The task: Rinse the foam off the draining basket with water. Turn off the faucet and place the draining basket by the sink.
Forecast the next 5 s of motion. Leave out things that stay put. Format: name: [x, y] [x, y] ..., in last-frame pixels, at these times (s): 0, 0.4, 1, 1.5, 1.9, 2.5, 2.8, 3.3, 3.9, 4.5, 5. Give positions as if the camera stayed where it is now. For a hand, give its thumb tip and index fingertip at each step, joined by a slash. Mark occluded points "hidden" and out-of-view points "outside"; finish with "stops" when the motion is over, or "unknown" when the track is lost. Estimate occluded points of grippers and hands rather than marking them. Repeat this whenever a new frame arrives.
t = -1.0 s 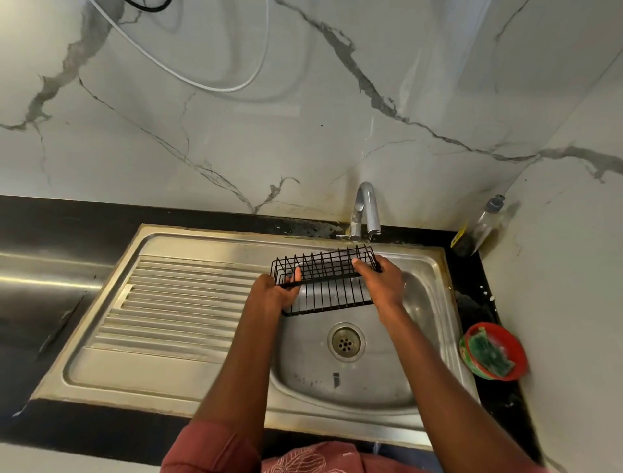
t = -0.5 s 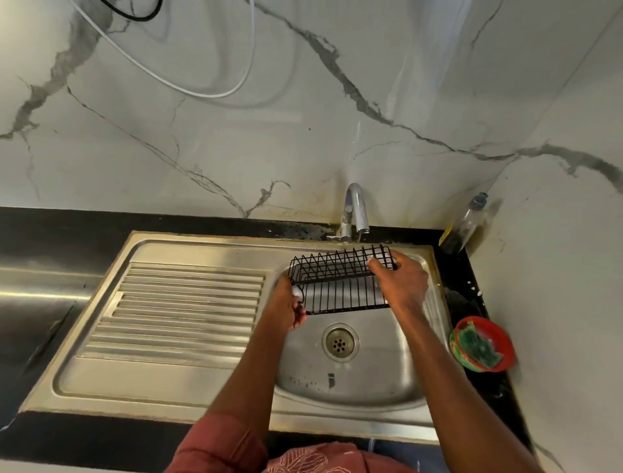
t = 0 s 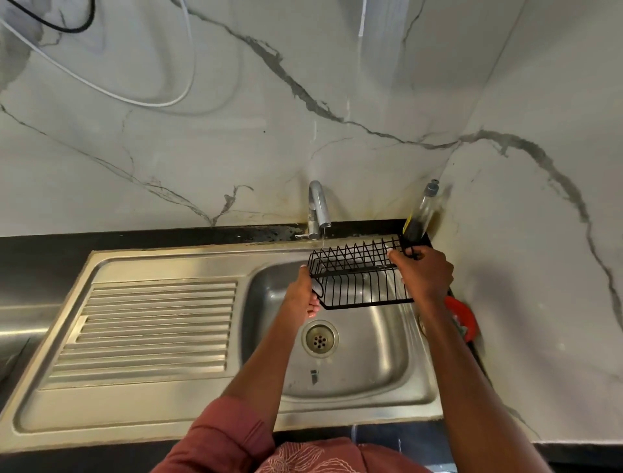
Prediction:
black wire draining basket: [360, 273] [340, 290] [325, 307] [329, 309] [321, 307] [335, 316] [335, 322] [334, 330] [335, 334] [336, 325] [317, 324]
chrome faucet lever: [302, 235] [302, 235] [302, 235] [302, 234] [308, 219] [313, 216] stops
left hand: [303, 267]/[317, 292] [306, 286]/[302, 300] [279, 260]/[288, 269] [261, 223]/[293, 233] [291, 211]/[308, 219] [298, 305]/[299, 315] [299, 295]/[291, 305] [297, 312]/[286, 322] [295, 309]/[287, 329] [294, 309]/[296, 331] [277, 310]/[260, 312]
right hand: [392, 249]/[400, 259] [352, 282]/[372, 277] [341, 298]/[359, 300] [340, 297]/[359, 299] [333, 297]/[349, 296] [364, 281]/[365, 289] [380, 307]/[383, 313] [369, 328]/[387, 327] [375, 309]/[393, 307] [370, 309]/[387, 306] [351, 308]/[361, 301]

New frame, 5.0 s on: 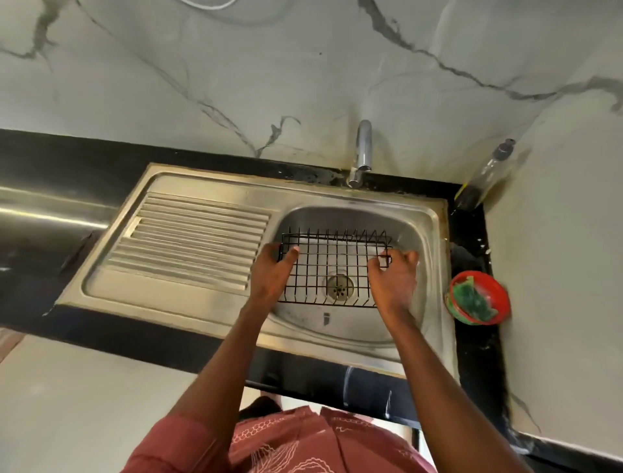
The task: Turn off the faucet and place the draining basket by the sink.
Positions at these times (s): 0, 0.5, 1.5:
black wire draining basket: [334, 268] [222, 237] [164, 226]
left hand: [297, 246]/[283, 245] [175, 230]/[179, 246] [137, 233]/[143, 256]
right hand: [372, 260]/[385, 256] [246, 213]/[271, 198] [179, 199]/[189, 177]

